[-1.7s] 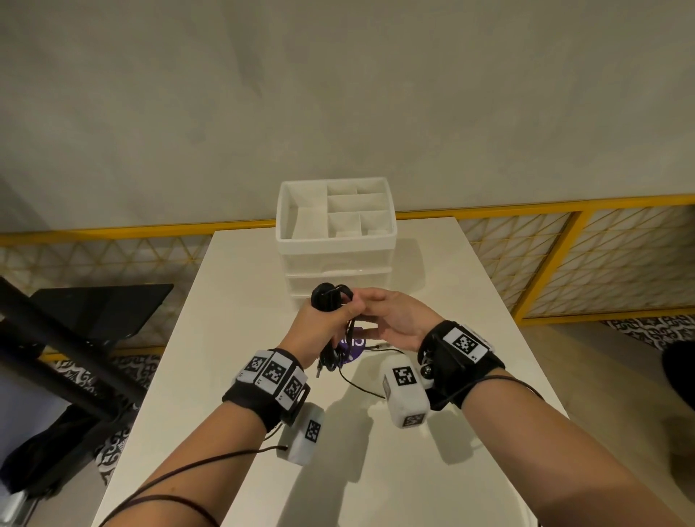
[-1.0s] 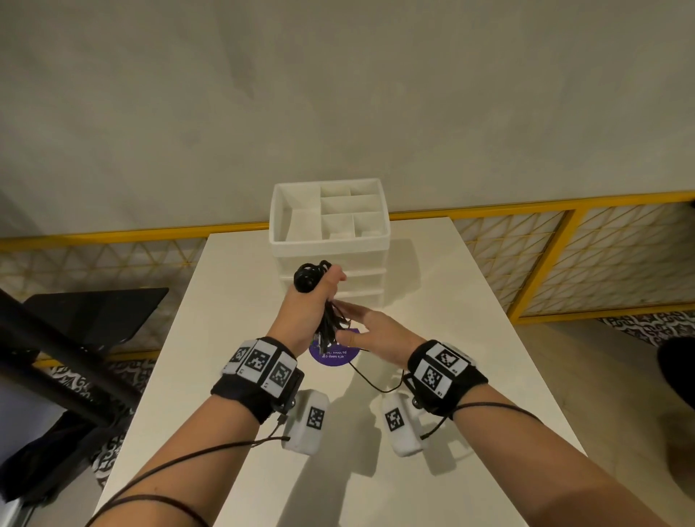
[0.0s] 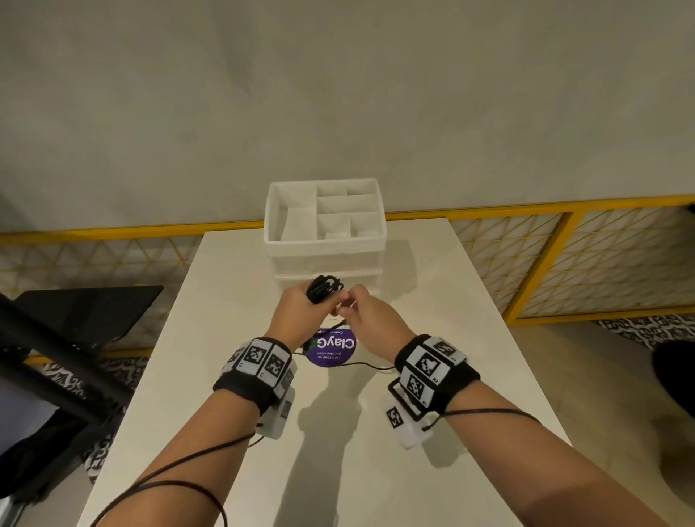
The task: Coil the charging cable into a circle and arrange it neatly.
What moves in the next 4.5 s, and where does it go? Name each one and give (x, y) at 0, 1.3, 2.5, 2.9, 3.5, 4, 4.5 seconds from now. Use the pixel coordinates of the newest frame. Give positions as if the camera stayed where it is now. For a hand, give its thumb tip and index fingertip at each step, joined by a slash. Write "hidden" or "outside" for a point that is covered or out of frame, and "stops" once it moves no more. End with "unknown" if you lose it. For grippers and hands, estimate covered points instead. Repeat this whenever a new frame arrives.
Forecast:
black charging cable: (321, 297) (311, 313) (303, 313) (302, 312) (322, 332) (320, 305) (277, 279)
left hand: (347, 291)/(336, 303) (334, 289)/(332, 289) (317, 286)/(323, 300) (324, 286)/(317, 301) (342, 301)/(343, 321) (327, 269)/(343, 286) (291, 256)/(287, 265)
right hand: (340, 307)/(345, 306) (332, 307)/(324, 304) (338, 299)/(334, 302) (353, 305)/(346, 301) (344, 305)/(342, 297) (338, 330)/(330, 338) (346, 347)/(339, 338)

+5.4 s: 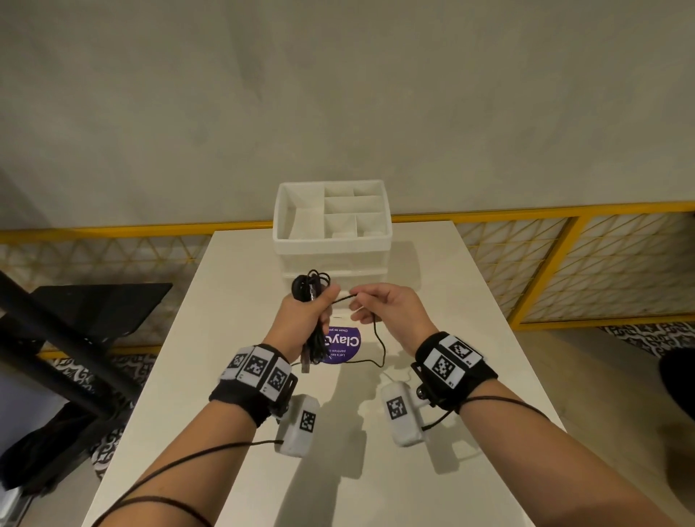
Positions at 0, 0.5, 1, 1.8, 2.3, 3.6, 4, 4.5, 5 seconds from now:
black charging cable: (314, 315) (334, 332) (318, 305) (298, 288) (314, 292) (303, 282) (296, 281) (325, 321) (320, 319)
left hand: (336, 285)/(326, 307) (363, 305)/(351, 325) (316, 265)/(328, 277) (298, 245)/(292, 261) (339, 289)/(332, 297) (294, 244)/(311, 251) (320, 264)/(314, 271) (339, 283)/(347, 304) (344, 292)/(338, 303)
right hand: (359, 297)/(348, 293) (351, 293)/(347, 286) (341, 322)/(329, 316) (345, 336)/(343, 344) (328, 308)/(328, 314) (361, 319)/(353, 319) (337, 324)/(328, 315) (331, 315)/(337, 302) (330, 320)/(342, 282)

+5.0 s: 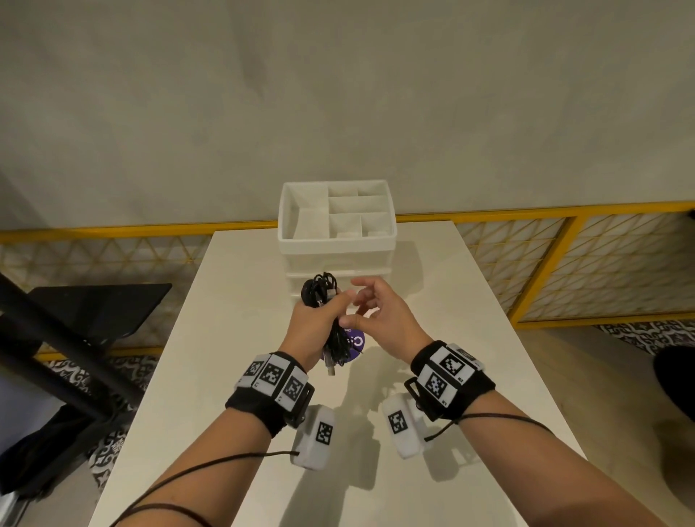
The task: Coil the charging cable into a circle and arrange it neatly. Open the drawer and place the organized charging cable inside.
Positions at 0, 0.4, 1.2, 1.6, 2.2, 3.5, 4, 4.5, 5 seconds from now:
black charging cable: (329, 318) (331, 304) (407, 265) (417, 242) (408, 245) (406, 240) (373, 278) (329, 323) (334, 322)
translucent white plastic drawer: (345, 299) (345, 299) (345, 299) (345, 299) (340, 308) (341, 321) stops
left hand: (353, 292)/(347, 302) (351, 280)/(348, 280) (311, 264)/(318, 274) (322, 288)/(333, 305) (325, 294)/(344, 312) (332, 326)/(349, 345) (322, 239)/(315, 265) (317, 232)/(311, 233) (319, 234)/(312, 233)
right hand: (339, 319)/(350, 281) (322, 344)/(317, 308) (381, 265)/(387, 269) (396, 234)/(405, 236) (388, 236)/(395, 239) (387, 235)/(394, 238) (357, 281)/(363, 274) (332, 329)/(333, 316) (322, 328)/(335, 299)

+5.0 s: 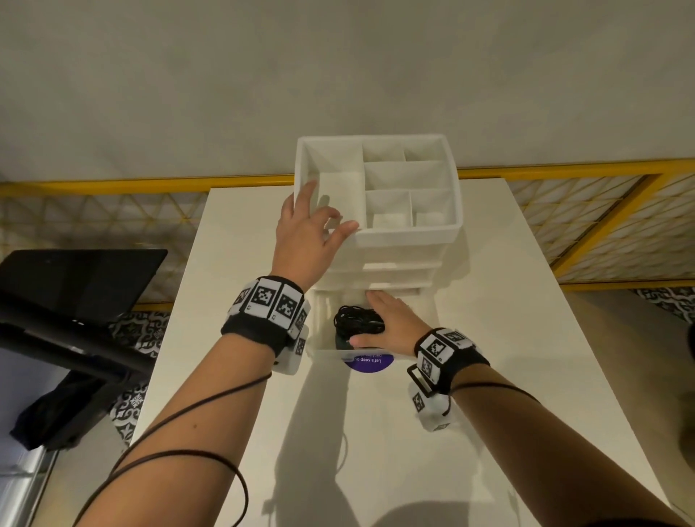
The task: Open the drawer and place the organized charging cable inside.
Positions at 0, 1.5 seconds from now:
black charging cable: (364, 322) (366, 294)
translucent white plastic drawer: (371, 325) (374, 302)
left hand: (353, 222)/(339, 216) (311, 219)/(286, 179)
right hand: (351, 338)/(365, 293) (394, 298)/(442, 273)

